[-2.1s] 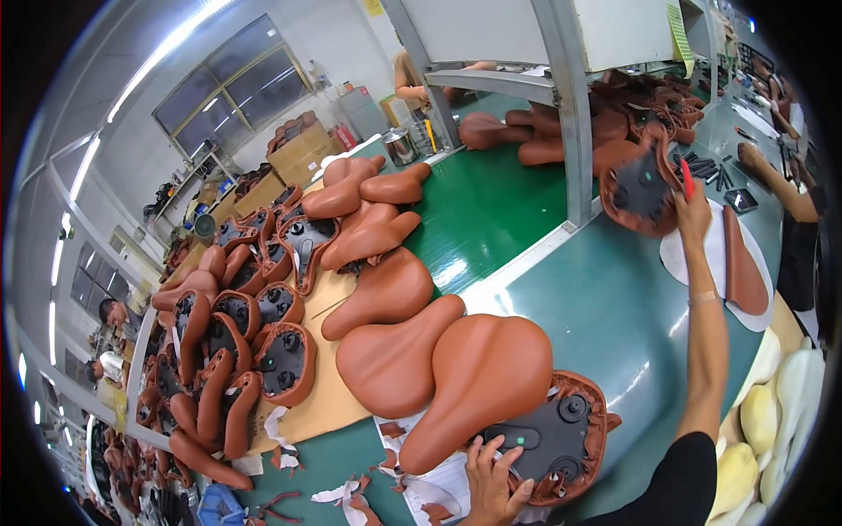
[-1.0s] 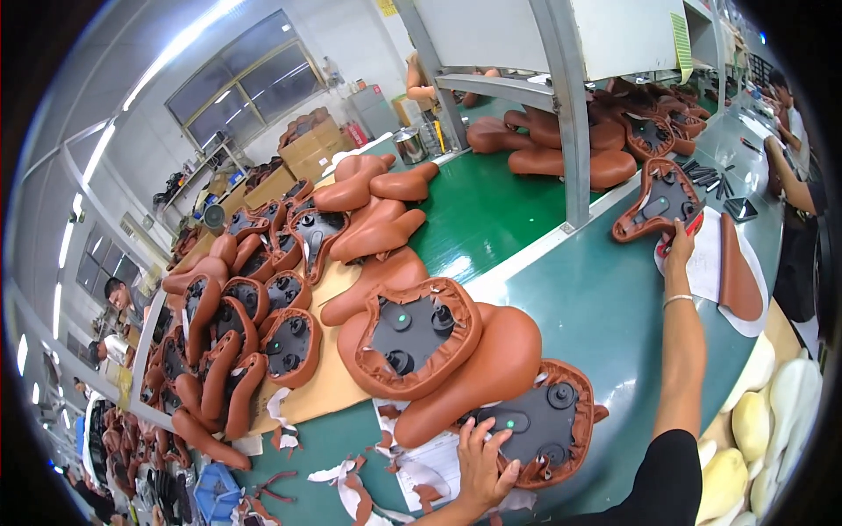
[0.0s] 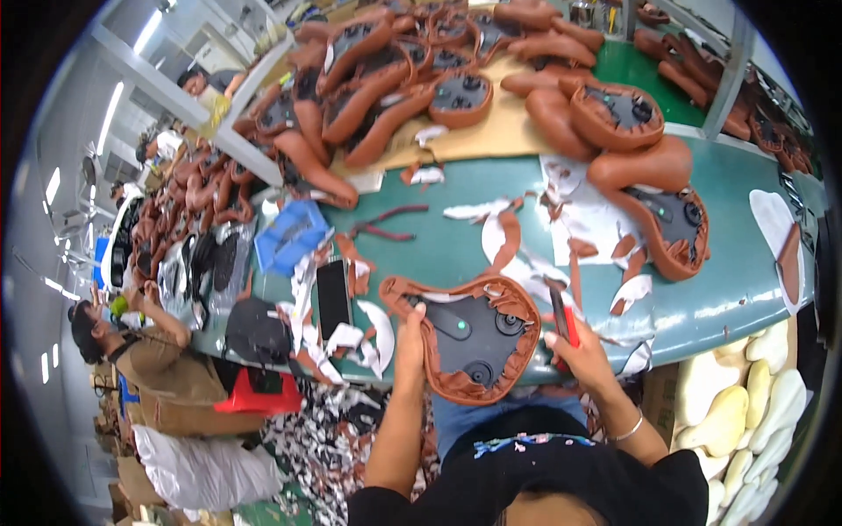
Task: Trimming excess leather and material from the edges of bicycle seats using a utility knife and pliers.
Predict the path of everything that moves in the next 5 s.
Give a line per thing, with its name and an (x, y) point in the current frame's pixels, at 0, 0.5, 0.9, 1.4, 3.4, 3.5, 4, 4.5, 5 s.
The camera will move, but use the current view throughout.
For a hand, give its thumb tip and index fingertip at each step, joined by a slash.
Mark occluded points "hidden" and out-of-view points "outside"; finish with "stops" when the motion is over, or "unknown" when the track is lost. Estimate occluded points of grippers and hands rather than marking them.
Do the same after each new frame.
red utility knife: (566, 320) (555, 312) (548, 306) (538, 303) (590, 320) (594, 322) (593, 308) (576, 331) (595, 301)
brown bicycle seat: (470, 335) (479, 346) (481, 346) (481, 346) (528, 363) (528, 363) (510, 308) (512, 312) (513, 326)
curled brown and white leather strip: hidden hidden hidden (501, 313) (299, 317) (388, 291) (409, 301) stops
left hand: (419, 305)/(425, 313) (510, 305)/(493, 311) (505, 310)/(494, 325) (496, 324)/(481, 338) (378, 312)/(385, 304) (399, 316)/(382, 294) (488, 330)/(455, 298) (496, 343)/(461, 313) (521, 354)/(482, 334)
right hand: (549, 340)/(547, 319) (558, 335)/(555, 294) (564, 335)/(537, 296) (556, 322)/(520, 296) (607, 336)/(577, 314) (620, 343)/(595, 309) (601, 330)/(596, 288) (583, 367)/(589, 322) (578, 325)/(601, 280)

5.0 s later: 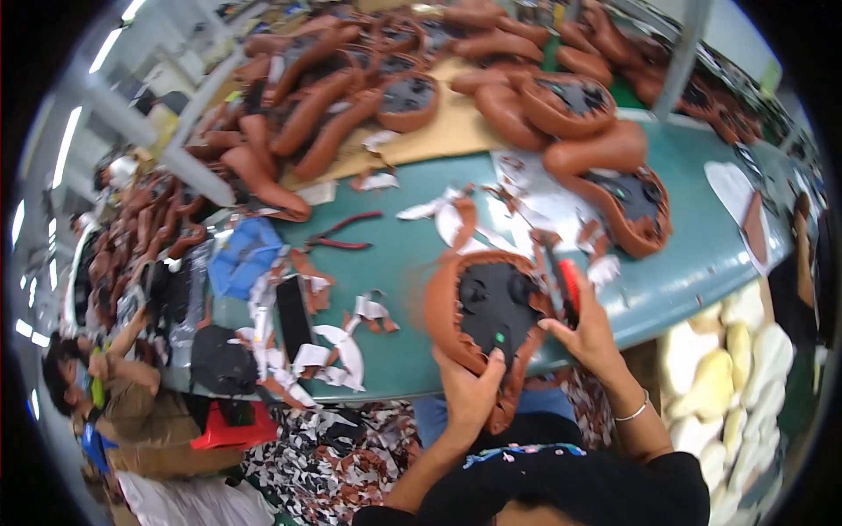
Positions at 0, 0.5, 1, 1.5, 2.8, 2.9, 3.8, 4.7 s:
red utility knife: (567, 287) (584, 239) (601, 227) (551, 271) (559, 245) (549, 264) (533, 293) (560, 300)
brown bicycle seat: (487, 322) (295, 114) (304, 25) hidden hidden hidden hidden hidden
brown bicycle seat: (508, 114) (508, 114) (487, 96) (484, 308) (469, 350) (477, 345) (475, 322) (466, 322)
left hand: (497, 351)/(453, 336) (268, 156)/(298, 142) (491, 94)/(473, 92) (501, 367)/(489, 348) (408, 357)/(372, 356) (455, 336)/(418, 320) (481, 277)/(470, 261) (269, 323)/(327, 382)
right hand: (552, 313)/(571, 265) (568, 254)/(578, 243) (583, 239)/(588, 230) (550, 286)/(548, 279) (545, 267)/(548, 232) (534, 294)/(540, 255) (554, 318)/(539, 284) (582, 308)/(542, 296)

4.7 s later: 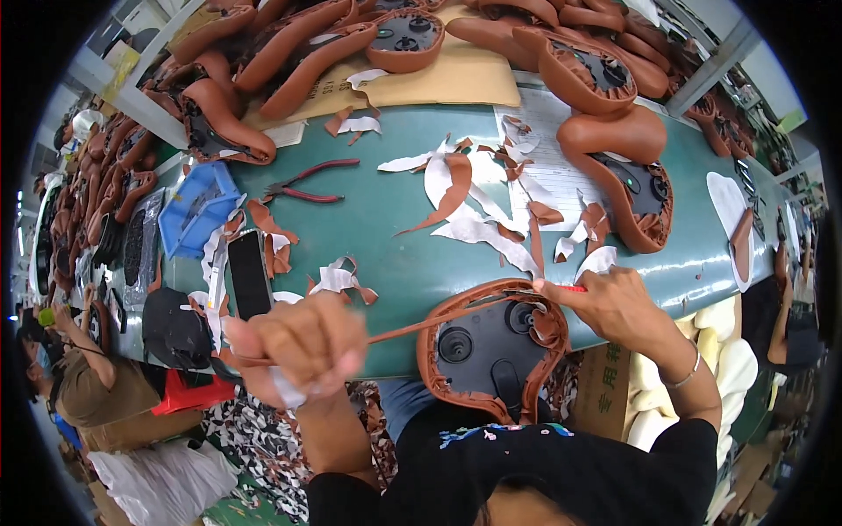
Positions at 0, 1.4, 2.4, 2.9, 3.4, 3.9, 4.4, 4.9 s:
red utility knife: (559, 289) (552, 379) (624, 85) (537, 303) (541, 288) (517, 280) (545, 277) (534, 325)
brown bicycle seat: (585, 72) (585, 72) (571, 66) (461, 280) (445, 302) (438, 339) (456, 338) (472, 332)
brown bicycle seat: (492, 348) (561, 359) outside hidden hidden hidden hidden hidden
long brown leather strip: (355, 342) (374, 366) (399, 182) (395, 183) (392, 183) stops
left hand: (216, 321)/(293, 390) (229, 502)/(222, 475) (492, 221)/(494, 191) (399, 250)/(400, 230) (413, 260)/(395, 250) (397, 309)/(376, 291) (488, 289)/(477, 277) (424, 251)/(431, 266)
right hand: (580, 301)/(542, 283) (555, 397)/(577, 360) (609, 91)/(614, 88) (530, 326)/(532, 298) (556, 311)/(526, 277) (523, 304)/(536, 259) (541, 309)/(545, 260) (547, 350)/(541, 312)

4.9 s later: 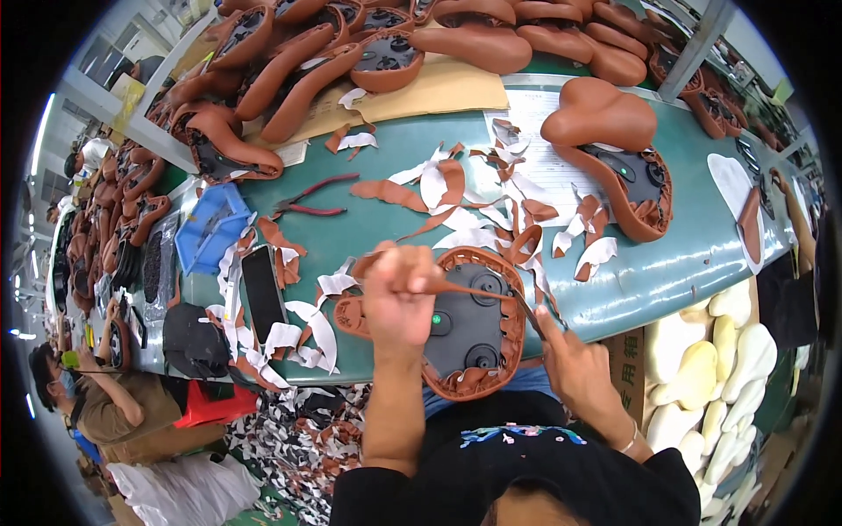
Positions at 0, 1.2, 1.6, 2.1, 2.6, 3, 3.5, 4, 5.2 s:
red utility knife: (537, 320) (566, 304) (587, 353) (589, 251) (537, 55) (539, 52) (596, 65) (525, 243) (532, 235)
brown bicycle seat: (460, 322) (494, 344) (519, 343) (456, 267) (417, 36) stops
brown bicycle seat: (480, 47) (480, 47) (480, 47) (480, 47) (482, 53) (482, 45) (522, 48) (437, 202) (457, 328)
brown bicycle seat: (307, 91) (307, 91) (307, 91) (307, 91) (307, 91) (275, 79) (233, 62) stops
left hand: (415, 249)/(423, 263) (474, 265)/(486, 264) (409, 165)/(439, 180) (403, 210)/(406, 225) (366, 127)/(329, 110) (260, 114)/(251, 85) (259, 80)/(247, 60) (427, 181)/(418, 152) (424, 310)/(385, 285)
right hand: (552, 345)/(542, 306) (596, 322)/(569, 291) (592, 380)/(592, 339) (584, 263)/(590, 236) (536, 49)/(535, 45) (530, 34)/(523, 32) (591, 50)/(580, 53) (519, 266)/(502, 254) (522, 297)/(529, 240)

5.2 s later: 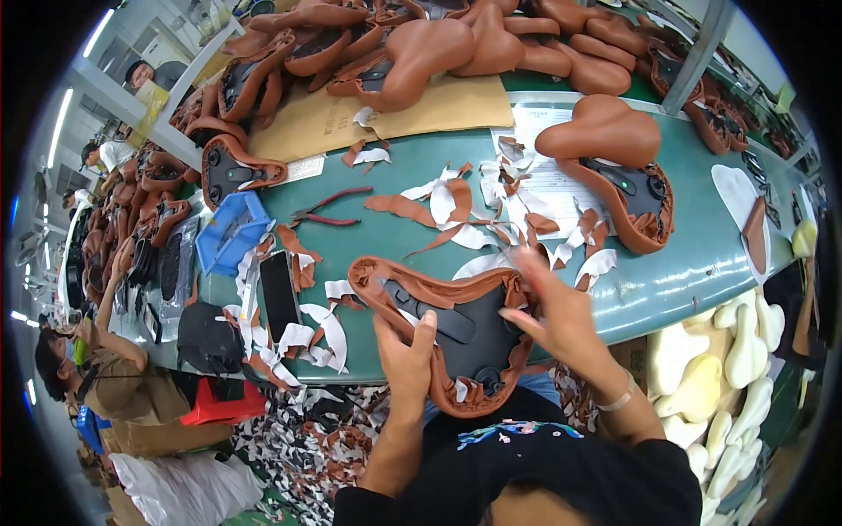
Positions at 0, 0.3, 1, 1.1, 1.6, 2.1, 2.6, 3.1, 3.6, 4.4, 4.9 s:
red utility knife: (529, 247) (575, 237) (551, 337) (538, 301) (540, 262) (573, 315) (569, 340) (590, 337) (523, 50) (570, 166) (587, 217)
brown bicycle seat: (424, 55) (424, 55) (424, 55) (424, 55) (424, 55) (424, 55) (424, 55) (424, 55) (424, 55) (442, 212) (308, 87)
brown bicycle seat: (460, 335) (463, 332) (464, 332) (466, 328) (481, 324) (486, 342) (494, 342) (509, 340) hidden hidden hidden
left hand: (429, 315)/(393, 293) (440, 325)/(410, 298) (453, 280)/(450, 301) (468, 269)/(455, 285) (389, 271)/(430, 279) (366, 269)/(385, 245) (380, 169)/(402, 206) (431, 260)/(417, 255) (444, 209)/(445, 200) (335, 198)/(351, 195) (266, 134)/(301, 123)
right hand: (520, 306)/(526, 252) (554, 258)/(563, 207) (561, 364)/(542, 324) (554, 328)/(539, 289) (563, 271)/(526, 261) (593, 333)/(563, 302) (587, 365)/(579, 329) (574, 354)/(584, 329) (509, 61)/(511, 50) (554, 179)/(550, 166) (569, 229)/(570, 211)

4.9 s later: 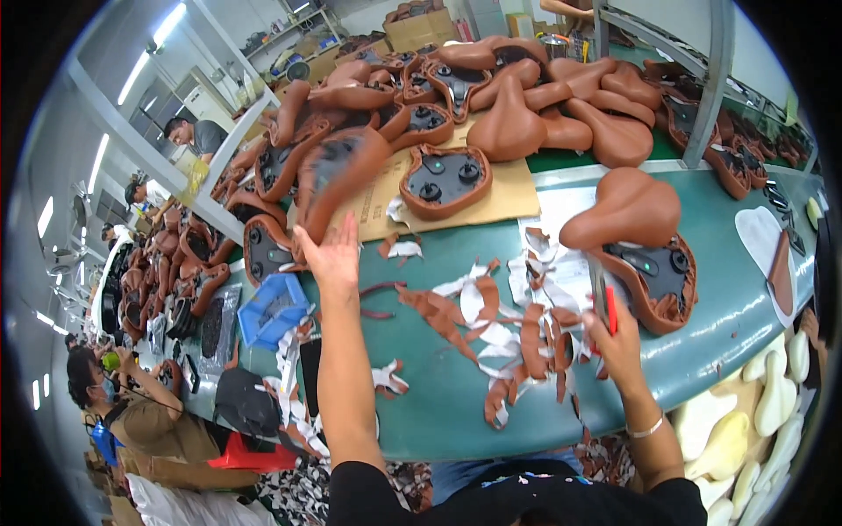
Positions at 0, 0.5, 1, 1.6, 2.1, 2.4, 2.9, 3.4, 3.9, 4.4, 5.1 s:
red utility knife: (606, 305) (576, 354) (581, 342) (566, 382) (574, 395) (609, 321) (563, 396) (549, 380) (560, 362) (599, 401) (576, 445)
brown bicycle seat: (338, 171) (346, 194) stops
brown bicycle seat: (509, 125) (506, 117) (493, 324) (473, 399) (469, 429) (479, 426) (485, 426) (489, 411) (513, 429) (531, 427) (519, 415)
left hand: (299, 224)/(333, 213) (524, 149)/(526, 115) (425, 362)/(415, 342) (441, 350)/(442, 342) (425, 409)/(417, 394) (434, 418)/(403, 407) (510, 383)/(503, 391) (486, 363)/(477, 363) (413, 396)/(440, 394) (422, 408)/(419, 390) (535, 459)/(475, 426)
right hand: (588, 319)/(590, 300) (561, 366)/(563, 359) (563, 349)/(564, 333) (576, 400)/(552, 375) (562, 423)/(579, 379) (579, 352)/(590, 317) (572, 417)/(551, 392) (564, 403)/(550, 371) (573, 363)/(542, 359) (619, 413)/(601, 386) (576, 463)/(583, 433)

